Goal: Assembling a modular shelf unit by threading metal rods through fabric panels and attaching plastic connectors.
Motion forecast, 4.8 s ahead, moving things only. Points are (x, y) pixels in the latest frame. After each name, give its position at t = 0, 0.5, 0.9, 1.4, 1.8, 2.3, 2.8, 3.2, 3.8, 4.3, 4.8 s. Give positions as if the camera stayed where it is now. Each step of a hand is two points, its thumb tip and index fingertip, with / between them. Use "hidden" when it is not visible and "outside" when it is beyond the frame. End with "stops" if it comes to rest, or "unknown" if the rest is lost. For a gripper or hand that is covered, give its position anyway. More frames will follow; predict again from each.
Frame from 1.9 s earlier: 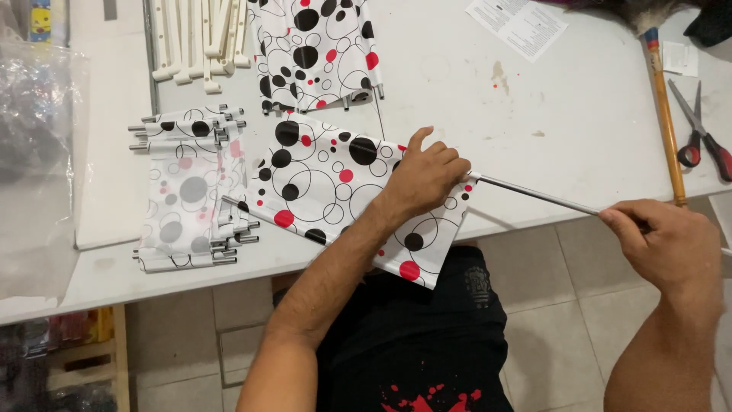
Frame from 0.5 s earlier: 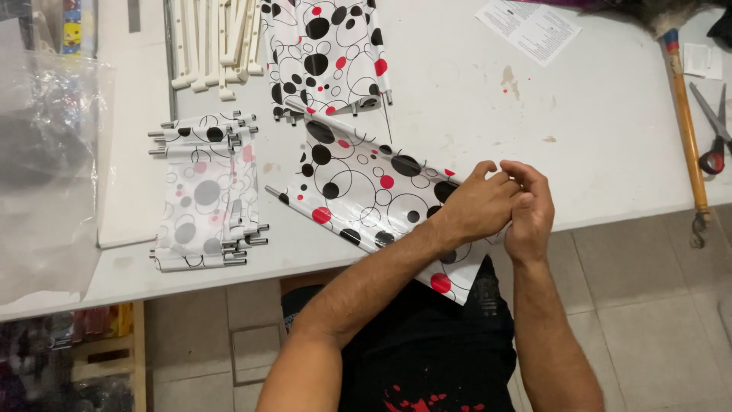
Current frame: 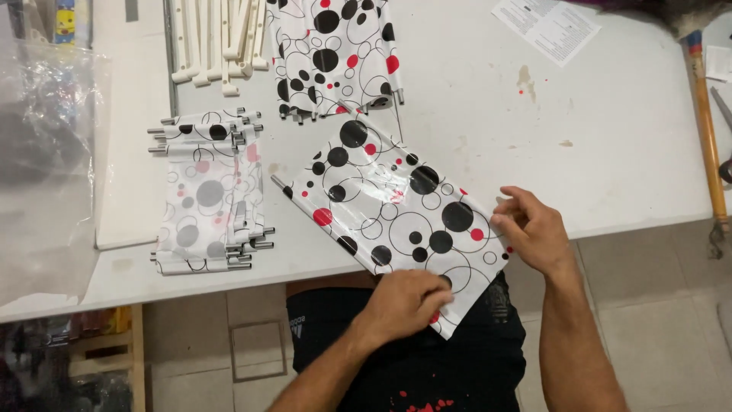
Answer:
polka-dot fabric panel with rods: (395, 217) (313, 246) (318, 246) (328, 246) (330, 215) (351, 90) (341, 55) (340, 53) (382, 45) (391, 47) (390, 50)
stack of polka-dot fabric panels: (336, 57) (336, 57) (336, 57) (336, 57) (336, 57) (336, 57) (336, 57) (296, 32) (341, 28) (333, 23) (333, 15)
left hand: (455, 296)/(451, 292) (384, 275)/(380, 275) (377, 274)/(379, 277) (379, 290)/(368, 277) (368, 293)/(367, 276) (316, 142)/(296, 121) (306, 108)/(275, 87) (313, 104)/(300, 84) (358, 96)/(346, 75) (354, 95)/(350, 74) (307, 89)/(305, 69)
right hand: (495, 219)/(501, 191) (424, 257)/(426, 233) (413, 249)/(417, 239) (421, 227)/(425, 227) (439, 215)/(434, 210) (431, 141)/(424, 138) (384, 116)/(404, 79) (377, 94)/(387, 62) (417, 81)/(433, 51) (447, 76)/(446, 52) (444, 71)/(439, 55)

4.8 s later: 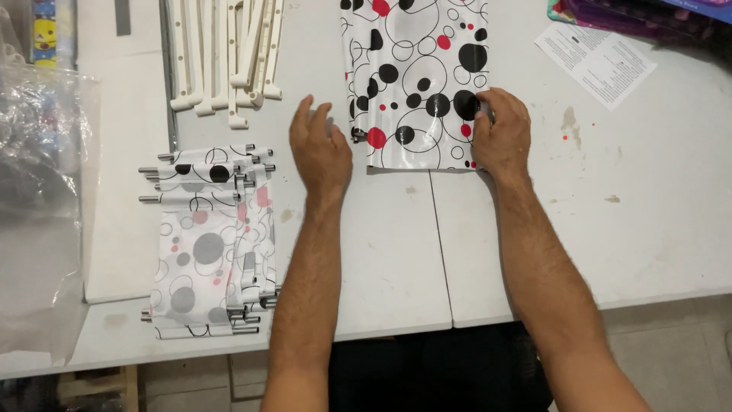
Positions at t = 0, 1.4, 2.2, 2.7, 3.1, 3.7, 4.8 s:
polka-dot fabric panel with rods: (423, 86) (426, 79) (428, 81) (429, 81) (429, 81) (428, 76) (442, 75)
cream plastic connector bar: (274, 40) (284, 37) (306, 47) (293, 43) (336, 56) (331, 88) (393, 116)
cream plastic connector bar: (249, 34) (249, 34) (254, 39) (234, 34) (277, 46) (353, 91) (408, 143)
left hand: (329, 130)/(327, 108) (305, 97)/(290, 89) (299, 100)/(289, 97) (298, 88)/(263, 66) (313, 105)/(292, 84) (334, 158)/(323, 138) (420, 190)/(428, 206)
right hand: (483, 114)/(479, 95) (480, 114)/(478, 96) (481, 112)/(480, 96) (481, 113)/(480, 97) (481, 113)/(479, 97) (480, 115)/(480, 99) (410, 169)/(381, 175)

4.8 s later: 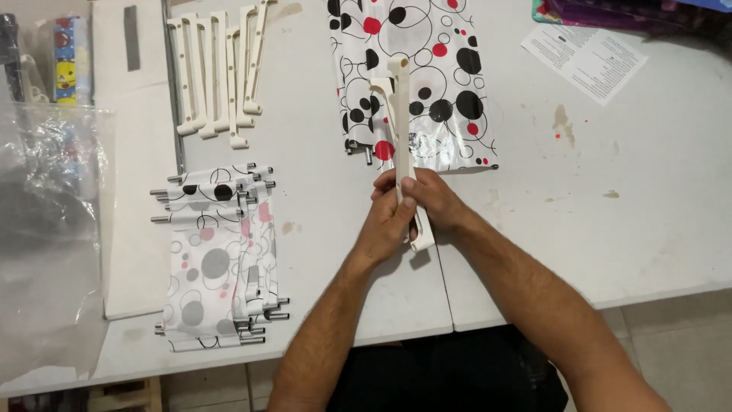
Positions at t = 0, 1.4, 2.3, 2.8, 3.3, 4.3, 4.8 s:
polka-dot fabric panel with rods: (430, 82) (430, 82) (430, 82) (430, 82) (432, 84) (438, 89) (415, 115)
cream plastic connector bar: (388, 126) (402, 134) (407, 124) (474, 102) (489, 94) (529, 94) (530, 94)
cream plastic connector bar: (405, 151) (371, 120) (357, 112) (284, 128) (296, 115) (266, 85) (266, 85)
left hand: (412, 196)/(423, 212) (390, 185)/(394, 181) (366, 178)/(349, 156) (333, 182)/(290, 137) (361, 177)/(366, 169) (390, 179)/(387, 167) (393, 179)/(393, 164)
right hand: (399, 177)/(374, 184) (409, 171)/(420, 168) (425, 152)/(434, 158) (470, 148)/(501, 123) (494, 144)/(504, 133) (497, 139)/(506, 122) (499, 187)/(503, 160)

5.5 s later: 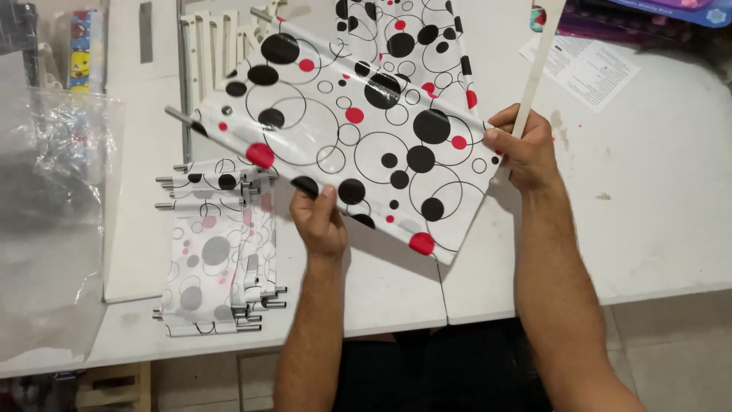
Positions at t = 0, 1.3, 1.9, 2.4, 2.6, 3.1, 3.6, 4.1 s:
polka-dot fabric panel with rods: (349, 137) (412, 262) stops
cream plastic connector bar: (530, 92) (516, 163) (524, 163) (526, 157) (530, 159) (538, 165) (548, 165) (546, 164)
left hand: (329, 190)/(332, 183) (273, 267)/(263, 248) (289, 236)/(276, 224) (280, 222)/(268, 213) (283, 223)/(274, 212) (284, 224)/(281, 212) (289, 222)/(288, 212) (291, 223)/(289, 213)
right hand: (489, 132)/(493, 123) (495, 198)/(503, 179) (506, 190)/(503, 182) (509, 186)/(506, 179) (510, 185)/(508, 180) (512, 192)/(514, 186) stops

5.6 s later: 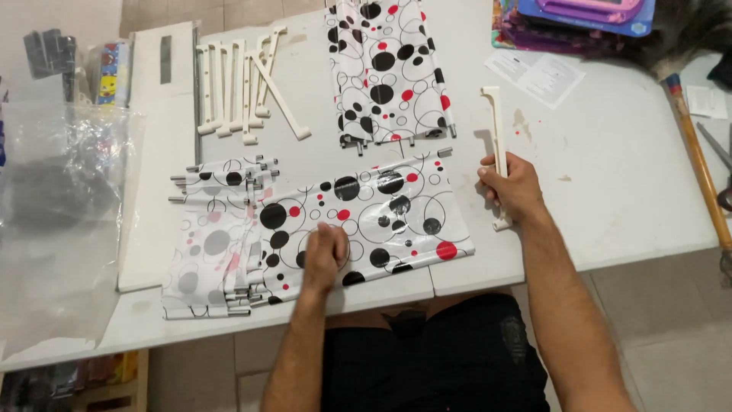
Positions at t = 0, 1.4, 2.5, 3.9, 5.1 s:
left hand: (317, 224)/(343, 260) (297, 230)/(331, 199) (307, 229)/(355, 219) (319, 226)/(358, 223) (400, 169)/(394, 152)
right hand: (482, 173)/(484, 166) (486, 171)/(487, 164) (487, 170)/(489, 164) (488, 169)/(490, 162) (506, 152)/(492, 160)

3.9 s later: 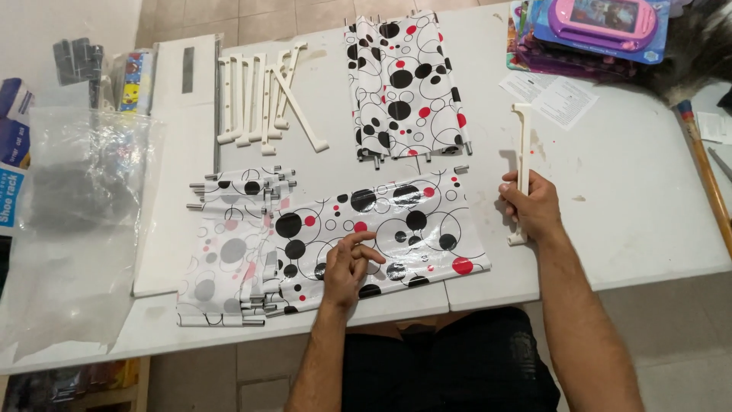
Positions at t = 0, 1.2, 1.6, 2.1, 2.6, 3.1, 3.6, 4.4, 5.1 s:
polka-dot fabric panel with rods: (375, 240) (372, 238) (389, 245) (376, 248) (380, 245) (379, 242) (385, 243) (374, 246) (362, 253)
cream plastic connector bar: (524, 172) (520, 173) (521, 174) (510, 183) (522, 206) (566, 198) (528, 221) (521, 253) (529, 257)
left hand: (339, 238)/(376, 237) (418, 185)/(412, 168) (437, 186)/(432, 191) (439, 197)/(433, 193) (452, 188)/(445, 190) (444, 185)/(443, 184) (457, 189)/(458, 185) (472, 194)/(473, 194) (466, 197)/(474, 201)
right hand: (504, 188)/(507, 182) (523, 173)/(509, 180) (520, 173)/(512, 174) (521, 177)/(504, 173) (518, 197)/(501, 197) (566, 220)/(553, 178) (545, 211)/(529, 193) (522, 216)/(516, 176) (526, 214)/(524, 176)

